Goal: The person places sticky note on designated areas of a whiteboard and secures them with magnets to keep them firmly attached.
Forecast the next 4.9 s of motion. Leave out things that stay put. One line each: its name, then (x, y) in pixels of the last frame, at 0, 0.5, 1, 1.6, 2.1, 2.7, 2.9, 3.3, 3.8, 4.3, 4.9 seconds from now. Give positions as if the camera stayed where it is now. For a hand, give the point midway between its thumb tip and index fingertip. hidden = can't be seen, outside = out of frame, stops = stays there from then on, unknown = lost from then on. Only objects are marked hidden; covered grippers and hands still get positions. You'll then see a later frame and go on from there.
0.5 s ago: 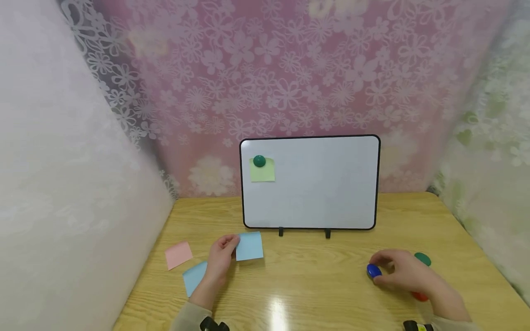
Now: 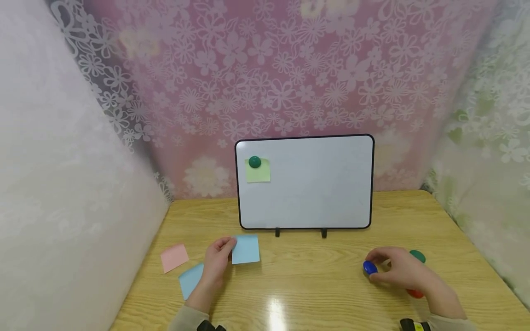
light blue sticky note: (245, 249) (248, 250) (255, 247) (266, 242) (275, 242) (285, 240) (288, 238) (294, 236) (297, 233) (298, 229) (302, 222)
blue round magnet: (370, 268) (368, 265) (364, 258) (357, 251) (350, 247) (343, 244) (342, 242) (340, 239) (339, 237) (339, 234) (338, 226)
left hand: (242, 238) (244, 240) (251, 237) (262, 231) (271, 230) (281, 227) (284, 226) (291, 223) (292, 222) (294, 219) (298, 211)
right hand: (371, 270) (369, 267) (365, 258) (359, 252) (353, 248) (346, 245) (345, 243) (343, 241) (342, 240) (341, 235) (341, 229)

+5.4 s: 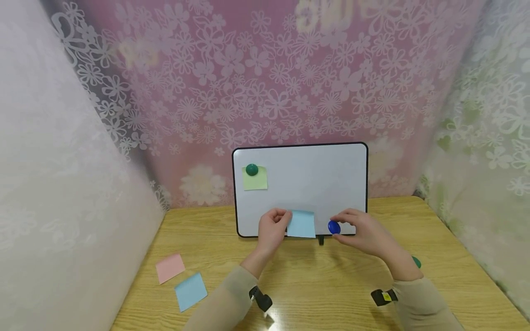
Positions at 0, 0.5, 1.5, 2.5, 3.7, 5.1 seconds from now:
light blue sticky note: (301, 223) (303, 218) (307, 209) (304, 200) (301, 188) (299, 181)
blue round magnet: (334, 227) (334, 223) (335, 214) (327, 205) (311, 186) (303, 173)
left hand: (297, 213) (299, 208) (302, 199) (300, 191) (298, 177) (294, 170)
right hand: (337, 230) (338, 225) (338, 217) (331, 207) (315, 188) (308, 174)

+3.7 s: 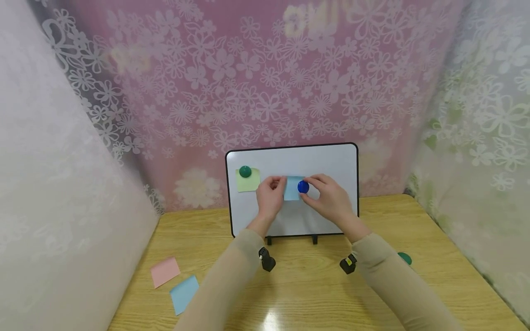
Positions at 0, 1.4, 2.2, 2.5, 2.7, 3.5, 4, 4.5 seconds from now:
light blue sticky note: (294, 188) (291, 182) (288, 182) stops
blue round magnet: (303, 187) (296, 174) (291, 173) stops
left hand: (291, 178) (287, 171) (286, 170) stops
right hand: (307, 188) (300, 175) (296, 174) stops

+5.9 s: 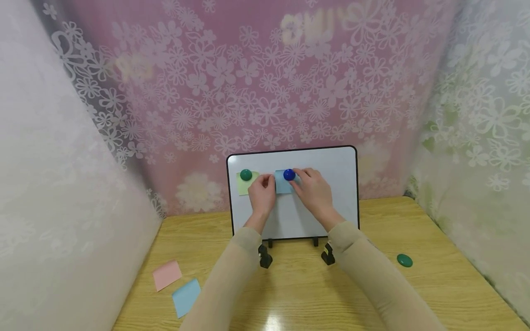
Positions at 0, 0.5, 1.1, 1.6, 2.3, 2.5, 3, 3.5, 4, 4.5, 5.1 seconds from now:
left hand: (279, 175) (279, 181) (282, 194) (287, 201) (289, 217) (290, 223) (289, 239) (276, 246) (256, 261) (232, 263) (202, 275)
right hand: (297, 177) (299, 187) (302, 198) (301, 201) (308, 208) (310, 213) (320, 232) (345, 242) (368, 256) (383, 270) (400, 283)

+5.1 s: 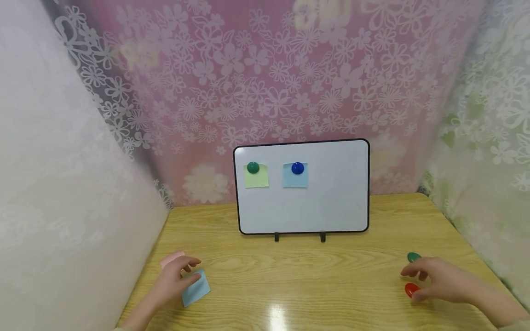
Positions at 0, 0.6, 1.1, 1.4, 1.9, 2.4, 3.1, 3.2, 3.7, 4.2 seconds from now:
left hand: (208, 268) (199, 279) (196, 280) (196, 281) (193, 282) (193, 281) (194, 277) (194, 277) (192, 272) (193, 268)
right hand: (411, 284) (416, 295) (417, 293) stops

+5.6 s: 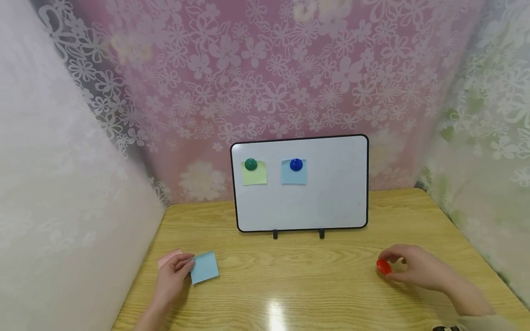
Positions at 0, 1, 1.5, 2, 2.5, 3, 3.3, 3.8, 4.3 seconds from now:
light blue sticky note: (204, 268) (216, 258) (224, 254) (229, 247) (241, 245) (248, 242) (253, 240) (260, 241) (263, 242)
red round magnet: (384, 267) (362, 260) (353, 257) (342, 252) (335, 248) (326, 247) (322, 246) (314, 247) (306, 248)
left hand: (200, 257) (210, 250) (219, 244) (228, 237) (235, 236) (243, 233) (247, 232) (256, 231) (260, 231)
right hand: (385, 269) (364, 261) (356, 259) (347, 253) (338, 249) (330, 248) (326, 248) (318, 249) (311, 249)

